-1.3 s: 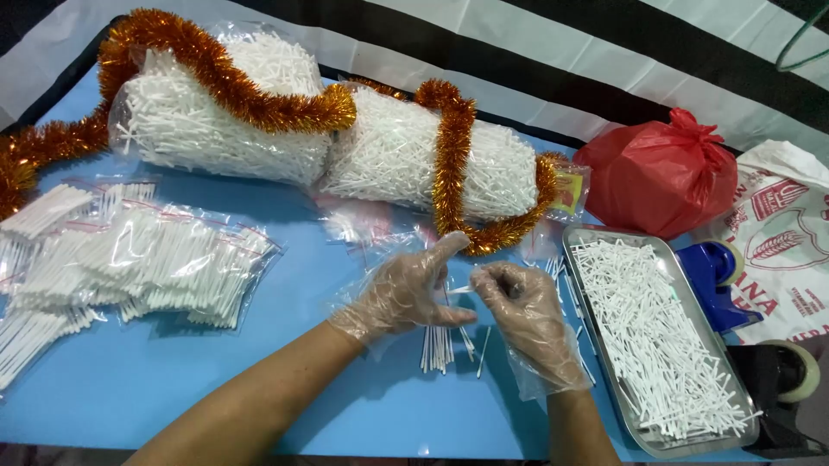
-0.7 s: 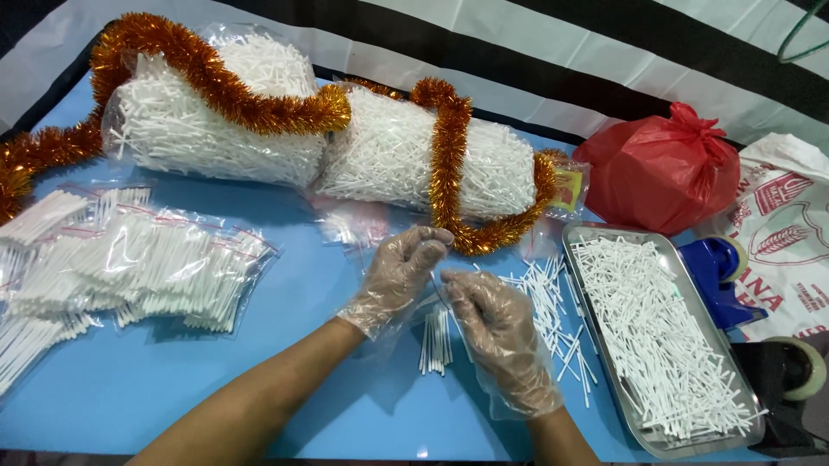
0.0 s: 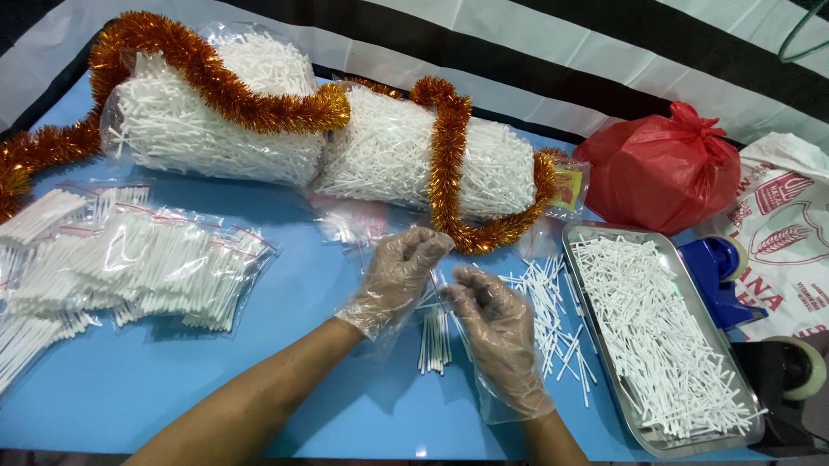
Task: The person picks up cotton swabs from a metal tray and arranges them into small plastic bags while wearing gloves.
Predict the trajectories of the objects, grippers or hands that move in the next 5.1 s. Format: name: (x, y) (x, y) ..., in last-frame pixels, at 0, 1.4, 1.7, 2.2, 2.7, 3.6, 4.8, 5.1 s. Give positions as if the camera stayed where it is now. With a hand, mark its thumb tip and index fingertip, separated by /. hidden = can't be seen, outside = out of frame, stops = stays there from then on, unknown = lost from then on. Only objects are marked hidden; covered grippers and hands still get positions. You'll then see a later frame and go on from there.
small clear zip bag: (433, 285) (450, 284) (446, 279) (442, 272) (442, 273) (440, 275) (459, 297) (460, 301)
bunch of white cotton swabs: (435, 342) (435, 342) (435, 342) (435, 342) (435, 342) (452, 325) (482, 298) (478, 300)
left hand: (445, 242)/(430, 270) (471, 291)/(458, 247) (471, 301)/(449, 242) (464, 289)/(444, 231) (467, 295)/(447, 233) (460, 300)/(448, 235) (463, 313)/(476, 262) (468, 315)/(481, 272)
right hand: (450, 296)/(454, 270) (468, 297)/(465, 271) (463, 303)/(463, 281) (503, 333)/(503, 336) (464, 333)/(465, 342) (452, 338)/(464, 345) (479, 299)/(500, 336) (480, 299)/(506, 329)

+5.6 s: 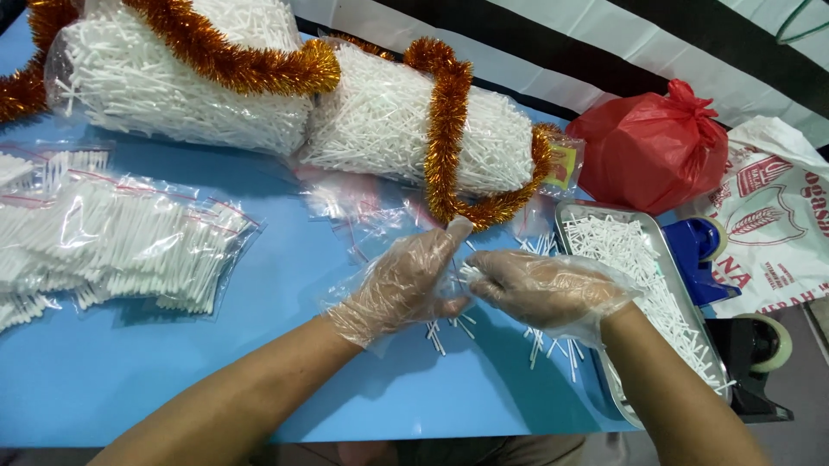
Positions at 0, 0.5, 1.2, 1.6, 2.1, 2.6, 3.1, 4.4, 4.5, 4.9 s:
bunch of white cotton swabs: (471, 274) (472, 276) (502, 271) (499, 284) (482, 274) (471, 284) (469, 285) (453, 248) (447, 253) (441, 263)
left hand: (468, 289)/(473, 226) (458, 314)/(470, 229) (481, 301)/(469, 241) (476, 308)/(467, 244) (479, 315)/(460, 260) (479, 301)/(449, 258) (483, 309)/(457, 260) (482, 274)/(451, 247) (481, 276)/(464, 229) (478, 276)/(444, 246)
right hand: (457, 273)/(477, 302) (458, 275)/(467, 294) (503, 276)/(524, 319) (495, 282)/(521, 324) (474, 280)/(470, 278) (458, 290)/(487, 319) (460, 294)/(445, 259) (462, 296)/(474, 215) (458, 310)/(465, 227) (478, 290)/(486, 227)

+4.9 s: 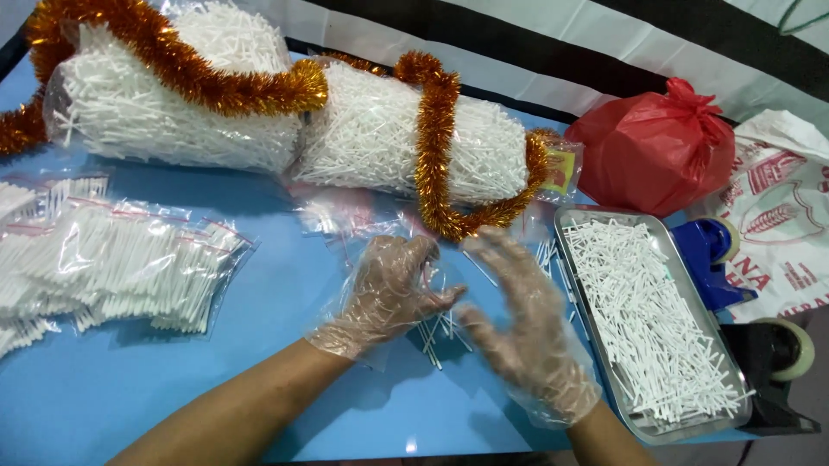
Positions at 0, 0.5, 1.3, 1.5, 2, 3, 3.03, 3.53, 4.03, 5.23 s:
small clear zip bag: (427, 276) (428, 281) (417, 250) (416, 251) (416, 255) (439, 288) (439, 287) (441, 287) (444, 294) (437, 283)
bunch of white cotton swabs: (429, 276) (424, 267) (417, 253) (416, 254) (416, 257) hidden hidden hidden hidden hidden
small bunch of white cotton swabs: (435, 335) (435, 335) (435, 335) (444, 309) (426, 310) (474, 292) (474, 292) (494, 282) (460, 306) (444, 279)
left hand: (467, 288)/(434, 258) (453, 282)/(445, 243) (440, 247)/(428, 227) (440, 251)/(425, 225) (440, 254)/(426, 228) (451, 280)/(454, 259) (454, 280)/(456, 260) (451, 278)/(448, 247) (444, 295)/(453, 254) (466, 296)/(455, 249)
right hand: (460, 305)/(468, 240) (421, 312)/(429, 291) (459, 318)/(453, 307) (446, 323)/(456, 304) (452, 340)/(443, 325) (476, 304)/(467, 322) (475, 304)/(466, 323) (520, 314)/(494, 308) (484, 323)/(490, 333) (464, 282)/(449, 264)

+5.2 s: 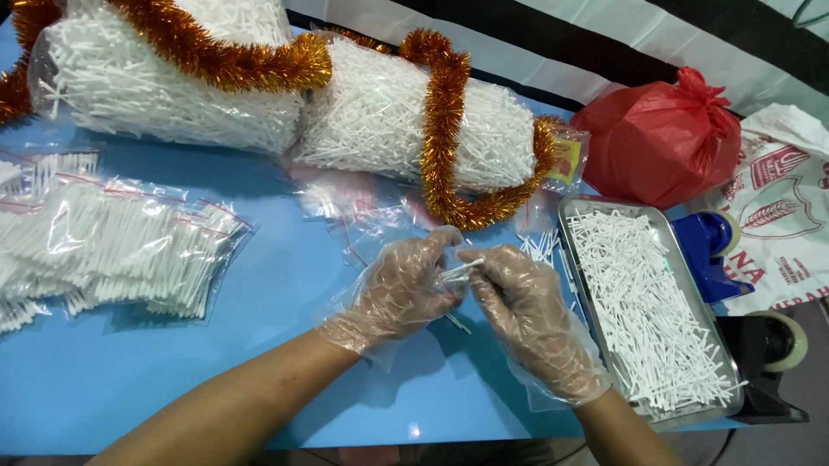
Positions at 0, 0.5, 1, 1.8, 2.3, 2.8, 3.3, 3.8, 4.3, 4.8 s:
small clear zip bag: (442, 273) (439, 270) (438, 265) (439, 258) (453, 288) (454, 293) (455, 293) (460, 302) stops
bunch of white cotton swabs: hidden (443, 268) (439, 265) (439, 258) (453, 288) (454, 293) (457, 293) (462, 302) stops
pair of white cotton swabs: (459, 322) (459, 322) (459, 322) (484, 301) (500, 287) (499, 295) (500, 309) (495, 318) (485, 304) (486, 302)
left hand: (471, 288)/(461, 239) (475, 280)/(456, 239) (466, 269)/(452, 227) (465, 262)/(451, 232) (477, 295)/(480, 250) (472, 303)/(479, 257) (477, 307)/(470, 256) (487, 324)/(481, 264) (488, 323)/(480, 267) (483, 321)/(477, 259)
right hand: (472, 273)/(457, 255) (466, 289)/(476, 234) (454, 317)/(462, 247) (459, 303)/(460, 312) (523, 299)/(511, 315) (520, 297)/(519, 313) (526, 301)/(530, 324) (511, 300)/(519, 331) (471, 306)/(470, 295) (521, 289)/(512, 265)

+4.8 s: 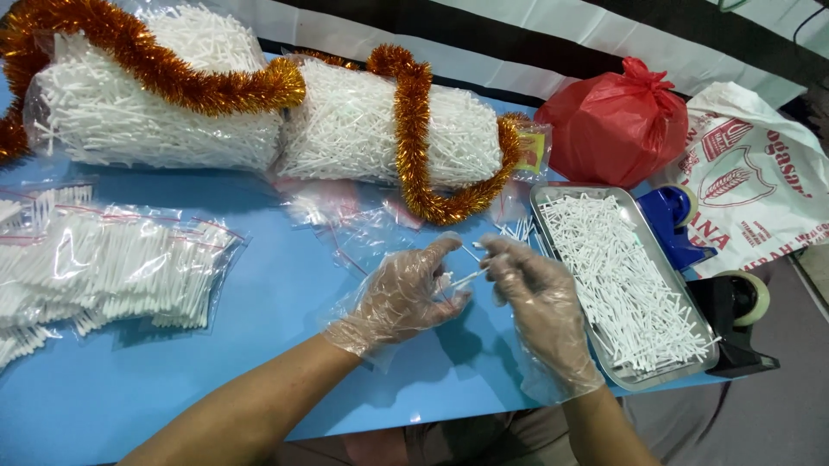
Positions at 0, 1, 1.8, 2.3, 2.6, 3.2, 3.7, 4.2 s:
small clear zip bag: (440, 283) (440, 280) (435, 271) (442, 230) (434, 231) (430, 238) (438, 241) (438, 243)
bunch of white cotton swabs: (442, 283) (440, 280) (437, 271) (442, 230) (434, 231) (429, 240) (438, 241) (438, 243)
left hand: (468, 299)/(456, 244) (480, 290)/(463, 256) (468, 299)/(446, 233) (451, 253)/(444, 247) (453, 250)/(440, 241) (447, 244)/(432, 236) (449, 238)/(447, 232) (456, 244)/(445, 244)
right hand: (496, 263)/(486, 243) (452, 279)/(442, 258) (446, 284)/(457, 272) (467, 220)/(463, 224) (454, 220)/(451, 217) (452, 238)/(453, 212) (432, 241)/(435, 247) (438, 249)/(427, 249)

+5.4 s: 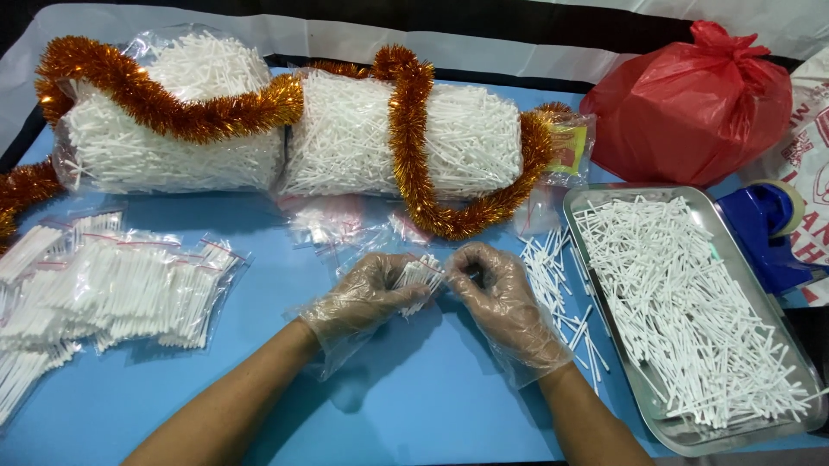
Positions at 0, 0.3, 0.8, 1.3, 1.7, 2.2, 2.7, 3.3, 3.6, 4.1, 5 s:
small clear zip bag: (420, 282) (416, 291) (412, 297) (414, 286) (415, 286) (419, 276) (445, 313) (440, 277) (437, 277) (433, 280) (430, 306)
bunch of white cotton swabs: (418, 282) (414, 291) (412, 297) (414, 286) (415, 286) (417, 276) (445, 316) (440, 277) (437, 277) (433, 281) (430, 307)
left hand: (439, 291)/(436, 286) (451, 301)/(438, 306) (456, 300)/(442, 307) (448, 290)/(437, 295) (455, 289)/(445, 293) (440, 290)/(443, 279) (440, 302)/(452, 298) (441, 282)/(434, 281) (446, 276)/(444, 280) (441, 275)/(445, 279) (444, 298)/(452, 297)
right hand: (441, 271)/(442, 264) (432, 279)/(428, 264) (420, 294)/(414, 278) (444, 283)/(437, 274) (442, 284)/(431, 271) (442, 287)/(437, 281) (462, 274)/(458, 269) (426, 281)/(425, 266) (428, 271)/(430, 283) (435, 271)/(436, 274) (430, 290)/(424, 273)

